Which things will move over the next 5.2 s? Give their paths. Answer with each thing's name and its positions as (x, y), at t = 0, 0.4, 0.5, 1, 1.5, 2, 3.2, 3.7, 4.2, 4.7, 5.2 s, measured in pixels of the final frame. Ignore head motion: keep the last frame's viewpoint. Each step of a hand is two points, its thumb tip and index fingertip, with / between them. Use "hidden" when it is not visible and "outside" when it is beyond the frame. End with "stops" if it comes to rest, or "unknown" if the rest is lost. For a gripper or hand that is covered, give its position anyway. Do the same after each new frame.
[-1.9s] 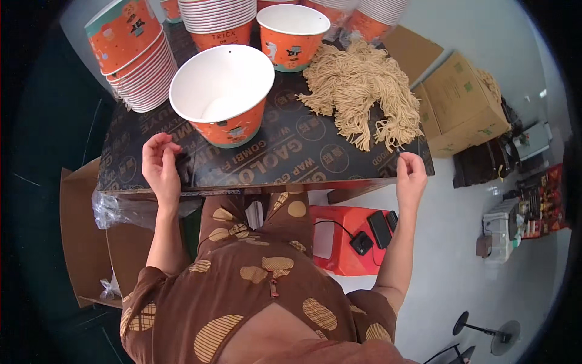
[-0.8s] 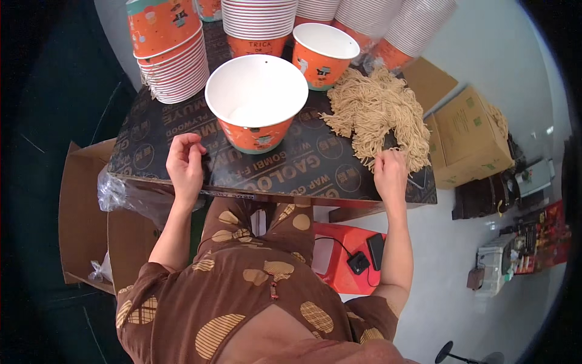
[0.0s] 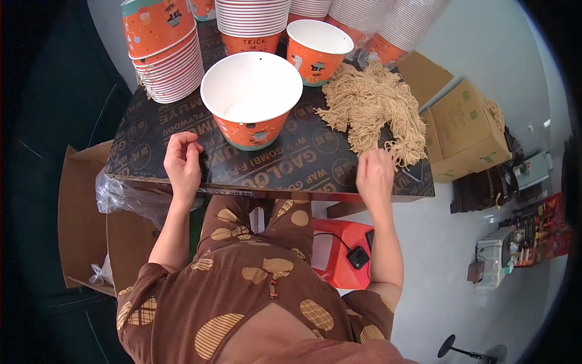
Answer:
orange Halloween paper bucket: (252, 100) (252, 100) (252, 100) (252, 100) (252, 100) (252, 100) (253, 112) (252, 117) (253, 126) stops
piece of tan twine: hidden (330, 163) (319, 177) (311, 184) (312, 185) (320, 185) (310, 182) (308, 180) (303, 162) (296, 159) (285, 153)
left hand: (190, 142)/(194, 137) (192, 143)/(195, 139) (195, 144)/(198, 141) (228, 166)/(235, 158) (267, 160)/(265, 177) (260, 164)/(250, 175) (244, 143)/(242, 139) (247, 150)/(244, 145) (255, 130)/(272, 114) (265, 133)/(261, 130) (270, 137)/(260, 140)
right hand: (362, 156)/(364, 160) (284, 204)/(288, 202) (267, 222)/(270, 222) (297, 186)/(284, 173) (303, 189)/(289, 180) (274, 188)/(273, 180) (294, 170)/(297, 175) (291, 168)/(296, 175) (289, 151)/(291, 155) (284, 154)/(288, 158) (286, 155)/(289, 151)

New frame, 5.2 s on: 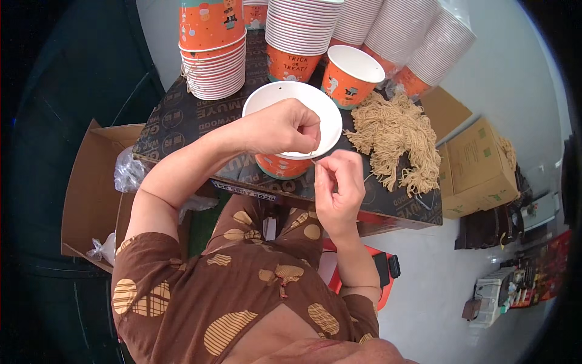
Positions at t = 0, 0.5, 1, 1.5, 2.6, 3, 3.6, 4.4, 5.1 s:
orange Halloween paper bucket: (291, 133) (294, 133) (295, 133) (298, 134) (301, 132) stops
piece of tan twine: (318, 164) (324, 155) (328, 155) (333, 161) (338, 164) (337, 163) (338, 150) stops
left hand: (308, 148)/(298, 149) (314, 146)/(311, 150) (322, 156)/(321, 156) (320, 159)/(321, 158) (331, 151)/(330, 150) (331, 149)/(333, 147) (335, 154)/(335, 147) (334, 153)/(333, 147) (329, 153)/(331, 146)
right hand: (318, 166)/(322, 163) (328, 155)/(329, 151) (334, 152)/(335, 152) (340, 150)/(335, 151) (347, 136)/(351, 125) (343, 155)/(344, 150) stops

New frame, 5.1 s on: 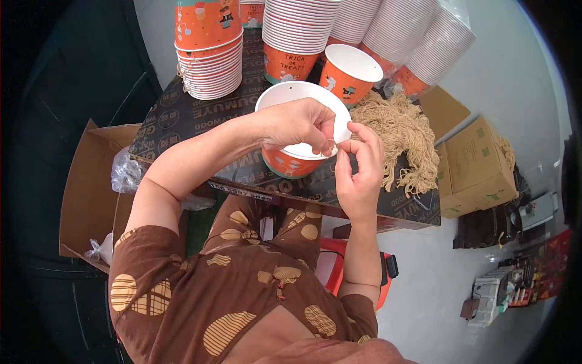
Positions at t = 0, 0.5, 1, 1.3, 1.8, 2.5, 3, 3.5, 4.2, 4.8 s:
orange Halloween paper bucket: (300, 131) (301, 131) (301, 131) (301, 132) (301, 131) (301, 131) (300, 130) (283, 127) (279, 132) (288, 136)
left hand: (325, 153)/(328, 147) (326, 151)/(327, 146) (324, 151)/(327, 145) (326, 152)/(327, 145) (325, 152)/(327, 145) (328, 156)/(326, 147) (321, 140)/(327, 135) (315, 142)/(307, 143) (322, 136)/(318, 139) (329, 136)/(326, 141)
right hand: (340, 155)/(345, 148) (337, 153)/(342, 148) (331, 160)/(336, 155) (331, 159)/(340, 154) (329, 155)/(335, 152) (330, 154)/(337, 151) (337, 153)/(341, 146) (336, 137)/(337, 133) (333, 137)/(335, 136) (342, 141)/(340, 141)

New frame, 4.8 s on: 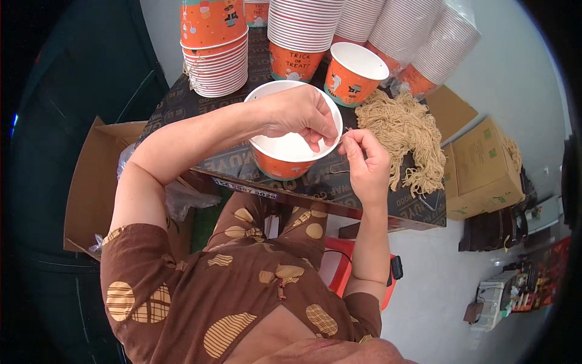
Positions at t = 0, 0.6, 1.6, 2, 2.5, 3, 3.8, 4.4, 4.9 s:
piece of tan twine: (344, 150) (347, 134) (352, 132) (349, 135) (344, 131) (343, 124) (344, 121) (344, 128) (346, 137)
left hand: (333, 133)/(330, 138) (338, 144)/(340, 138) (342, 142)/(341, 139) (339, 140)/(336, 136) (337, 143)/(333, 137) (335, 132)/(337, 124) (336, 130)/(333, 119) (338, 130)/(334, 121) (334, 129)/(330, 126)
right hand: (346, 139)/(344, 138) (353, 128)/(350, 121) (352, 141)/(353, 138) (345, 147)/(348, 145) (349, 137)/(350, 133) (342, 135)/(345, 132) (347, 128)/(347, 122) (346, 137)/(349, 137) (350, 147)/(354, 145)

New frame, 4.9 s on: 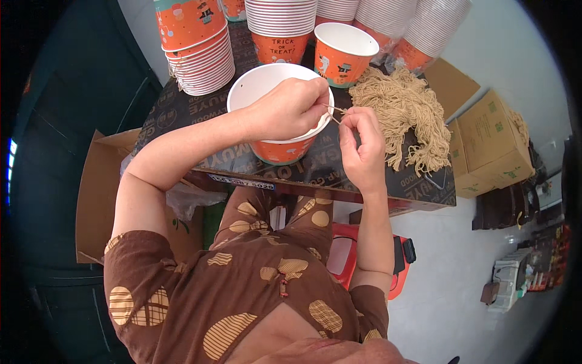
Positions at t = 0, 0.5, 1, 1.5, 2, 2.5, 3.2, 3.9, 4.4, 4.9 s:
piece of tan twine: (337, 118) (336, 120) (336, 115) (337, 113) (337, 114) (337, 116) (336, 113) (333, 108) stops
right hand: (343, 128)/(347, 126) (343, 131)/(345, 126) (343, 128)/(340, 125) (335, 129)/(332, 126) (343, 116)/(341, 119) (341, 117)/(342, 123) (342, 114)/(343, 109) (336, 111)/(338, 106) (333, 112)/(335, 107) (333, 112)/(333, 110)

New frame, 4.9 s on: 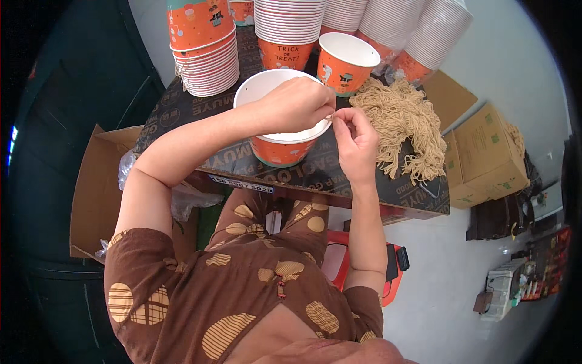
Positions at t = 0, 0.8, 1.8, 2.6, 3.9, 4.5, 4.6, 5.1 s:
orange Halloween paper bucket: (283, 117) (283, 119) (285, 118) (306, 113) (308, 110) (294, 117) (293, 118) (293, 122)
piece of tan twine: (332, 116) (333, 116) (338, 123) (359, 128) (379, 111) (324, 151) (321, 153) (289, 161)
left hand: (327, 111)/(323, 109) (324, 119)/(322, 113) (319, 119)/(315, 120) (304, 130)/(296, 132) (289, 137)/(294, 130) (281, 146)/(296, 132) (264, 133)/(278, 116) (282, 144)/(278, 142)
right hand: (334, 119)/(334, 117) (335, 119)/(333, 118) (373, 118)/(365, 125) (388, 125)/(383, 136) (402, 129)/(393, 129) (319, 212)/(325, 208) (316, 215)/(324, 211) (282, 223)/(288, 225)

